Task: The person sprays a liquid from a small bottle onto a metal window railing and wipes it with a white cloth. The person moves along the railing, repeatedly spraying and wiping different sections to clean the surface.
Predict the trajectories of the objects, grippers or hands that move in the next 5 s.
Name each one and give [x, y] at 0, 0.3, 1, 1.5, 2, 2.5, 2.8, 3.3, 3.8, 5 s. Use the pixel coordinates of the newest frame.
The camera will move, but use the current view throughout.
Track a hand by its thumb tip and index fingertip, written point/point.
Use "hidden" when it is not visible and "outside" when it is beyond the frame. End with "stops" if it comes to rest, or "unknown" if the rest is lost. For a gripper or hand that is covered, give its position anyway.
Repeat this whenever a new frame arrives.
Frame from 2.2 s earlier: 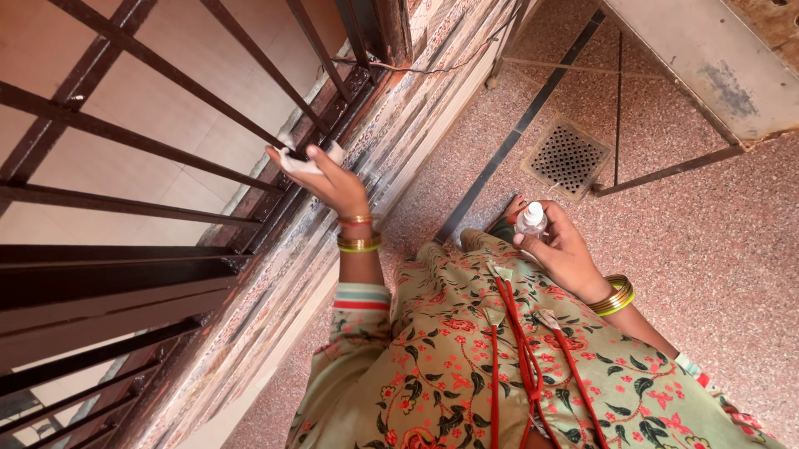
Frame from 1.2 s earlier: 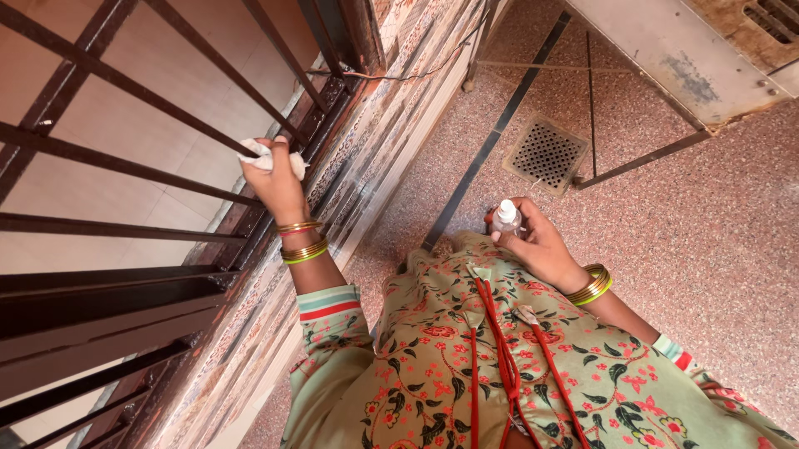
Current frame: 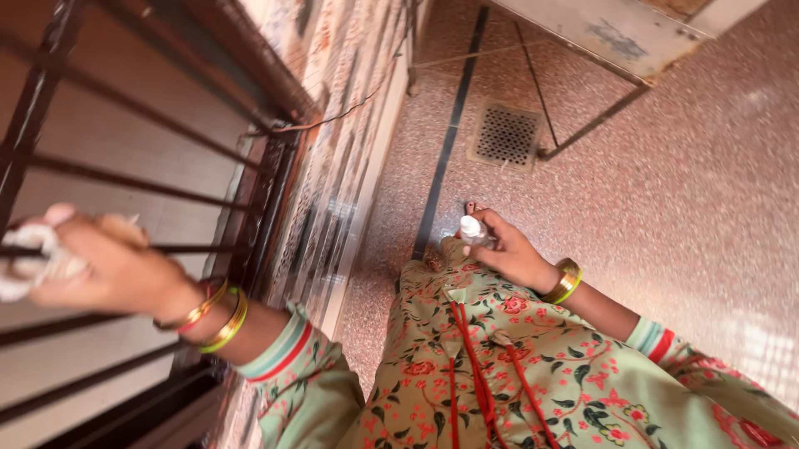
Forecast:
white cloth: [47, 256] [50, 271] [95, 269] [195, 251] [221, 244] [215, 250] [193, 262] [32, 310] hidden [117, 312]
small clear spray bottle: [474, 232] [468, 230] [478, 231] [476, 231] [469, 232] [460, 218] [460, 183] [473, 149] [484, 132] [472, 124]
left hand: [58, 210]/[20, 228] [62, 228]/[22, 243] [123, 230]/[64, 253] [205, 227]/[181, 237] [238, 225]/[201, 234] [238, 235]/[194, 246] [187, 246]/[180, 250] [22, 277]/[61, 287] [40, 283]/[73, 280] [128, 282]/[112, 295]
right hand: [466, 252]/[463, 229] [459, 249]/[460, 225] [466, 249]/[467, 230] [466, 251]/[466, 229] [461, 252]/[459, 229] [453, 238]/[451, 214] [451, 204]/[449, 179] [464, 168]/[462, 146] [476, 152]/[474, 128] [461, 141]/[460, 120]

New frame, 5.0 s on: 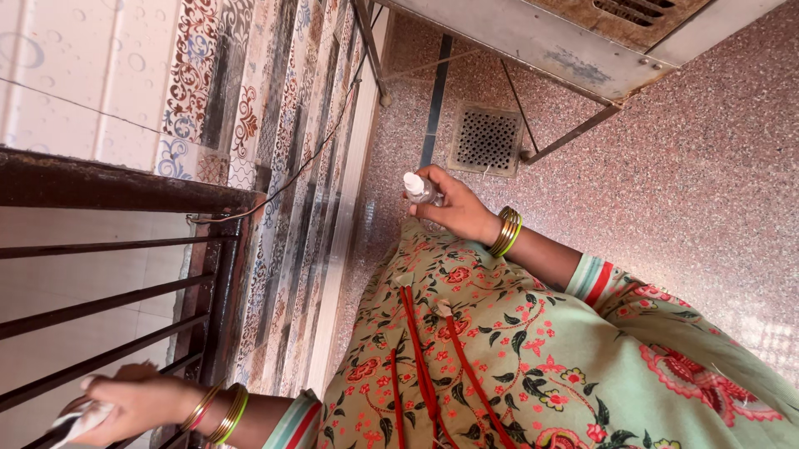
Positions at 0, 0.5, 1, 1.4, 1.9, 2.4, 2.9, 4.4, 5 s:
white cloth: [82, 420] [151, 378] [154, 375] [152, 367] outside outside outside [144, 371] [170, 368]
small clear spray bottle: [422, 191] [409, 199] [403, 207] [415, 203] [422, 203] [428, 203] [433, 201] [422, 215] [413, 221]
left hand: [90, 388]/[76, 403] [155, 356]/[151, 362] [156, 349]/[148, 359] [150, 349]/[147, 364] outside outside outside [148, 350]/[122, 376] [185, 347]/[145, 386]
right hand: [411, 211]/[410, 186] [401, 220]/[398, 193] [395, 230]/[393, 204] [405, 224]/[404, 197] [410, 224]/[410, 199] [417, 224]/[417, 196] [423, 220]/[424, 196] [412, 235]/[412, 208] [406, 241]/[404, 215]

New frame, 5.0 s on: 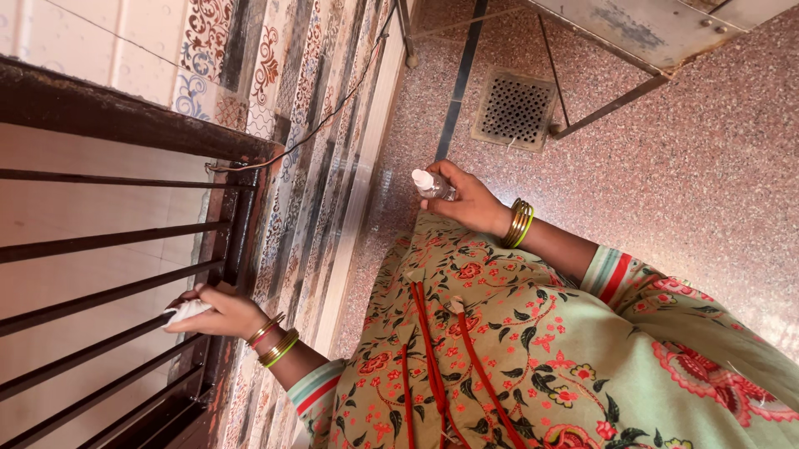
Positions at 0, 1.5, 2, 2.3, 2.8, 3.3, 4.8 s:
white cloth: [188, 312] hidden hidden [26, 336] [123, 287] [213, 284] [215, 351]
small clear spray bottle: [433, 186] [451, 173] [445, 174] [454, 168] [434, 200] [410, 235] [395, 264]
right hand: [424, 206]/[424, 180] [441, 192]/[444, 170] [439, 196]/[437, 170] [446, 187]/[446, 168] [431, 211]/[425, 195] [407, 246]/[400, 231] [400, 279]/[392, 261]

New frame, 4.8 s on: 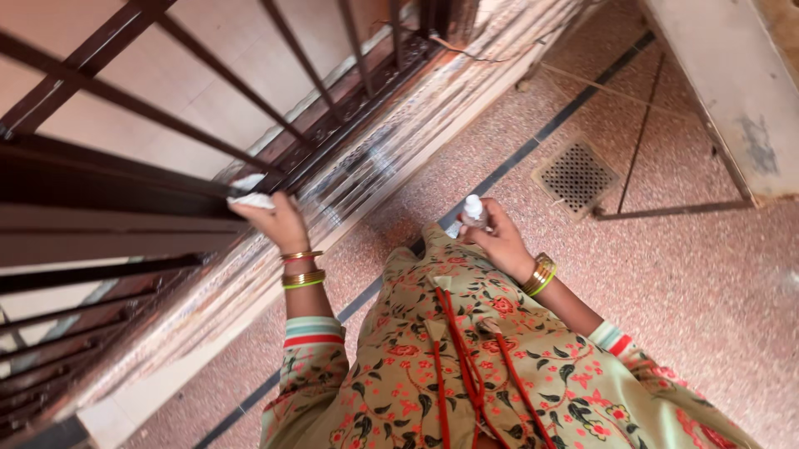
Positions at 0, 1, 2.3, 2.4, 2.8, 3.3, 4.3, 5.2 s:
white cloth: [251, 195] [123, 145] [264, 138] [269, 137] [261, 160] [255, 179] [171, 322] [149, 259]
small clear spray bottle: [472, 216] [469, 244] [439, 248] [442, 243] [448, 201] [455, 163] [412, 182] [406, 240]
left hand: [277, 193]/[229, 189] [98, 133]/[94, 142] [272, 133]/[255, 134] [276, 132]/[262, 133] [275, 161]/[238, 146] [271, 185]/[239, 169] [188, 320]/[174, 331] [173, 256]/[153, 248]
right hand: [468, 231]/[470, 212] [454, 256]/[466, 235] [434, 263]/[433, 246] [437, 254]/[437, 239] [442, 212]/[439, 196] [452, 174]/[447, 161] [406, 192]/[404, 179] [400, 249]/[402, 235]

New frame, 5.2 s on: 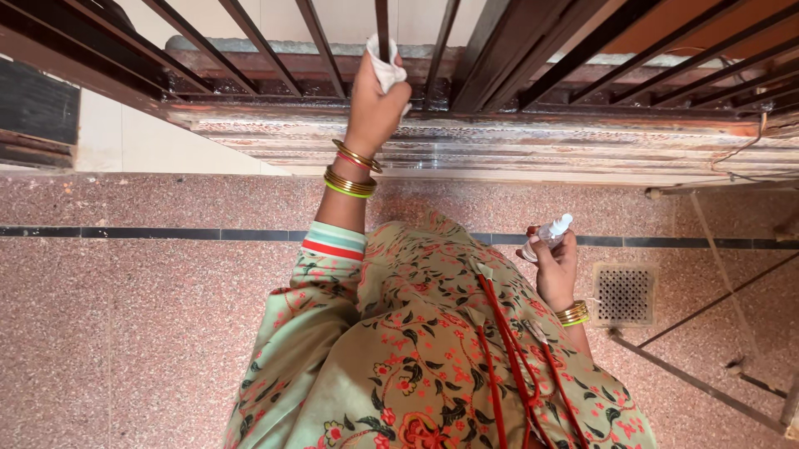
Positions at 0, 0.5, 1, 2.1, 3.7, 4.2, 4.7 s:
white cloth: [387, 67] [367, 1] outside [328, 3] hidden [332, 57] [347, 70]
small clear spray bottle: [547, 237] [555, 233] [552, 233] [537, 250] [542, 209] [556, 207] [521, 192]
left hand: [403, 83]/[401, 63] outside/[376, 5] outside [368, 50]/[366, 45] unknown
right hand: [536, 239]/[545, 230] [546, 235]/[554, 227] [541, 235]/[550, 227] [527, 252]/[536, 242] [531, 214]/[537, 202] [547, 214]/[551, 203] [511, 198]/[517, 187]

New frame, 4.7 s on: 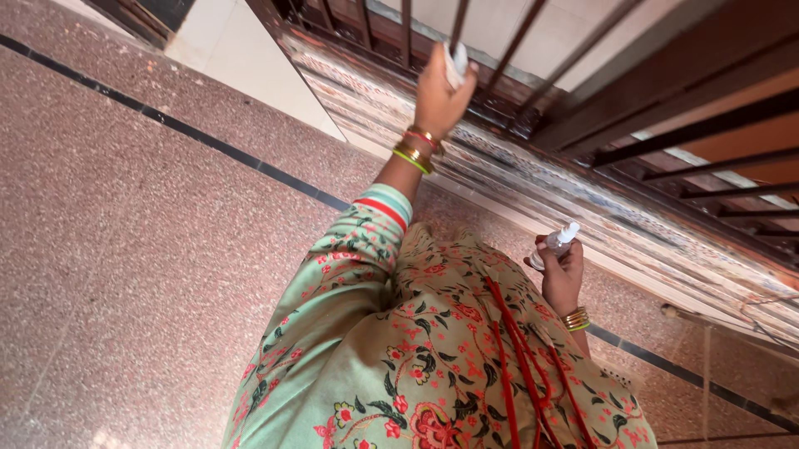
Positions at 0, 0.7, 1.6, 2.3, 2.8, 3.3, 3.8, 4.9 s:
white cloth: [454, 65] [337, 84] [419, 53] hidden hidden [416, 28] [392, 60] [382, 3]
small clear spray bottle: [554, 244] [504, 249] [504, 266] [509, 259] [509, 243] [504, 232] [507, 238] [511, 245]
left hand: [473, 65]/[460, 57] [348, 88]/[357, 73] [438, 63]/[426, 39] outside unknown
right hand: [543, 245]/[552, 238] [492, 249]/[504, 244] [492, 264]/[505, 260] [497, 259]/[509, 253] [496, 244]/[508, 237] [490, 235]/[500, 225] [494, 239]/[505, 232] [500, 244]/[512, 239]

